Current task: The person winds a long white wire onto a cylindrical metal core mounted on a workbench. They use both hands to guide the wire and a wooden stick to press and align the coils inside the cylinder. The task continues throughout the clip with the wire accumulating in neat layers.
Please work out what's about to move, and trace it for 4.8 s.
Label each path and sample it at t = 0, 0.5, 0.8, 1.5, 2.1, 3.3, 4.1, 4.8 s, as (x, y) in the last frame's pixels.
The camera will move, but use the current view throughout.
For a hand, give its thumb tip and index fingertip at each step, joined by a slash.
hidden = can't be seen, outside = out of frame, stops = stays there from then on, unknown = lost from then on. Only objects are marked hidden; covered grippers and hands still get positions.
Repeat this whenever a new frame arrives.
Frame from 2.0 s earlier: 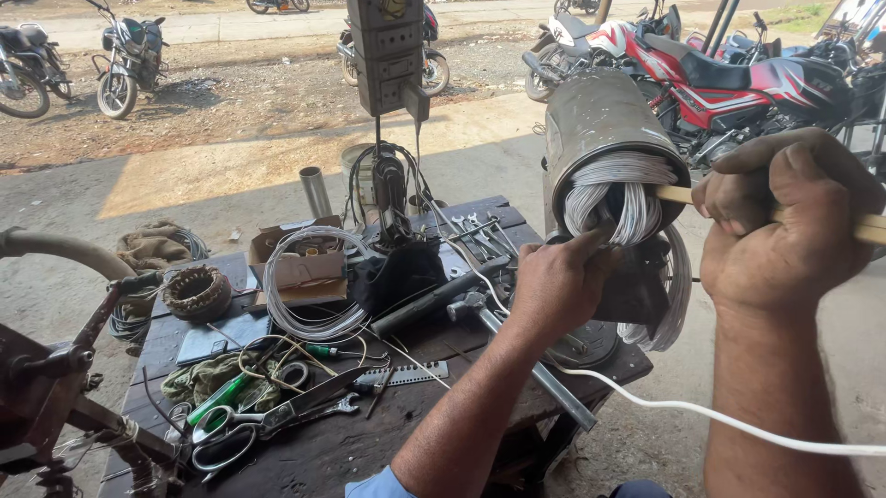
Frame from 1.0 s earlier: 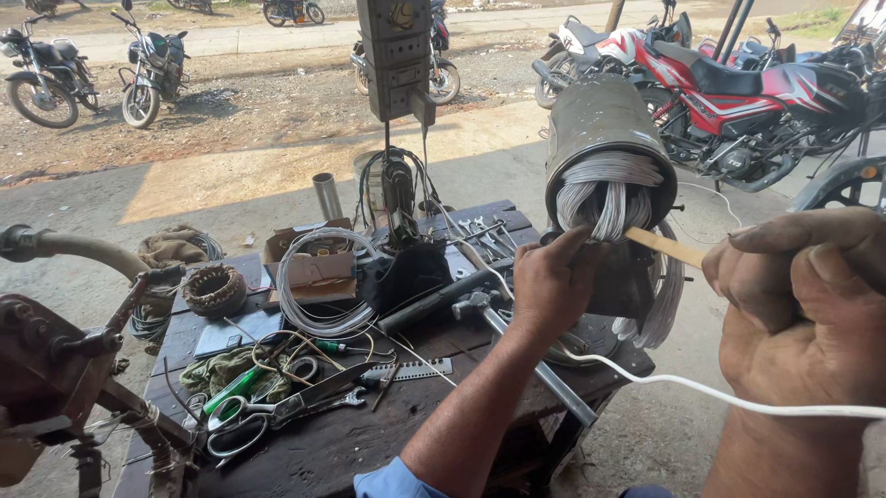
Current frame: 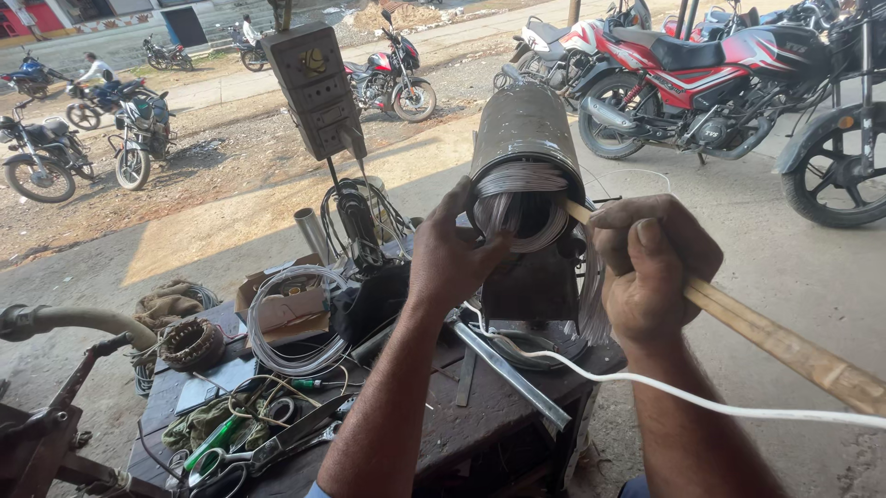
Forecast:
flat wooden stick: (699, 292) (652, 312) (619, 305) (624, 252) (655, 221) (650, 218) (681, 331) (692, 335)
white wire winding bundle: (512, 208) (505, 209) (515, 209) (520, 208) (520, 208) (534, 207) (511, 209) (517, 207)
left hand: (507, 239)/(464, 178) (507, 246)/(454, 187) (521, 258)/(485, 234) (512, 268)/(497, 241) (507, 270)/(497, 243) (511, 277)/(511, 242) (512, 243)/(466, 186) (523, 238)/(487, 227)
right hand: (647, 223)/(601, 228) (626, 248)/(594, 240) (596, 240)/(582, 230) (589, 190)/(571, 204) (618, 178)/(590, 202) (595, 162)/(575, 182) (656, 259)/(623, 251) (694, 290)/(651, 290)

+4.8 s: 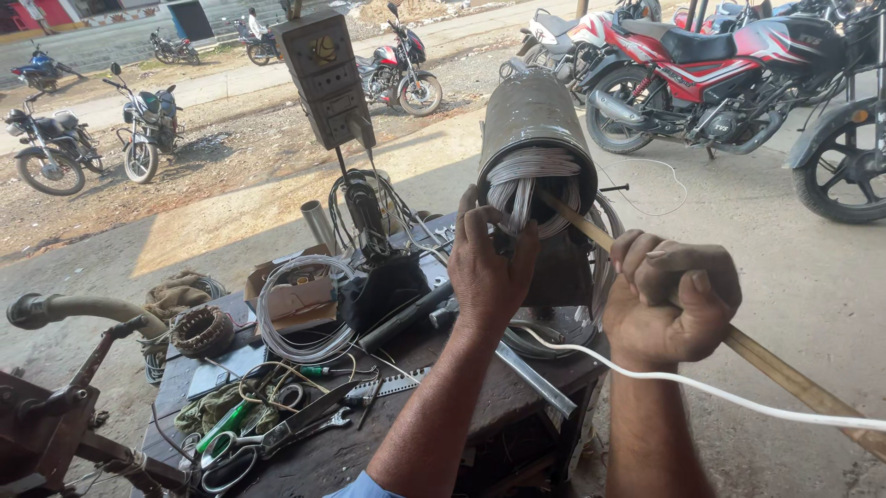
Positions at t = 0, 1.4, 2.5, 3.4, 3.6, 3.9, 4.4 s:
flat wooden stick: (699, 317) (686, 284) (659, 204) (675, 331) (714, 341) (837, 269) (577, 151)
white wire winding bundle: (526, 194) (528, 195) (544, 189) (534, 190) (531, 193) (536, 192) (543, 210)
left hand: (531, 224)/(495, 213) (532, 238)/(509, 223) (534, 254)/(527, 230) (539, 231)/(520, 212) (537, 228)/(517, 216) (542, 233)/(519, 206) (543, 221)/(535, 211)
right hand: (702, 273)/(659, 273) (663, 224)/(622, 223) (627, 131)/(593, 153) (698, 299)/(654, 292) (748, 311)/(689, 302) outside (512, 199)/(499, 168)

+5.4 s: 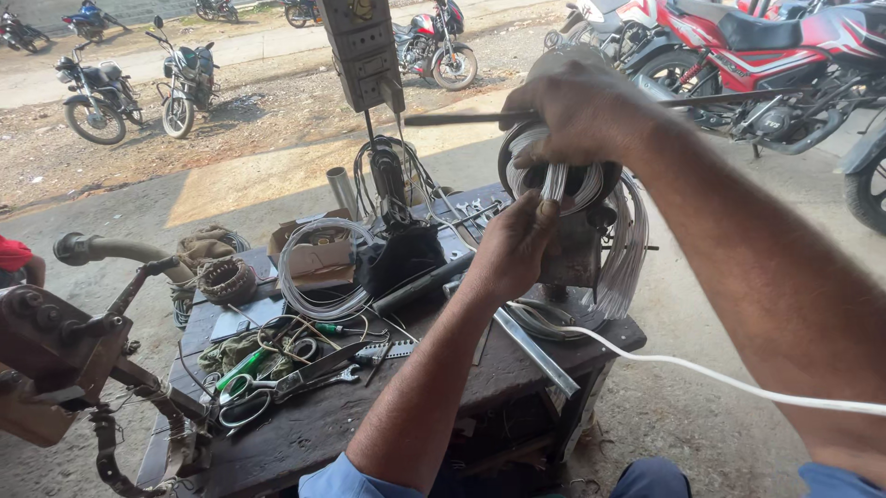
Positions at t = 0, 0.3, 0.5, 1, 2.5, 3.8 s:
flat wooden stick: (595, 109) (620, 109) (615, 112) (735, 109) (662, 176) (729, 219)
left hand: (555, 207)/(559, 214) (557, 185)/(563, 217) (558, 181)/(568, 219) (557, 235)/(540, 193) (561, 239)/(555, 201) (602, 243)/(565, 202)
right hand: (524, 162)/(513, 118) (535, 155)/(525, 119) (526, 159)/(525, 123) (666, 41)/(657, 63) (728, 154)/(671, 152) (699, 121)/(685, 144)

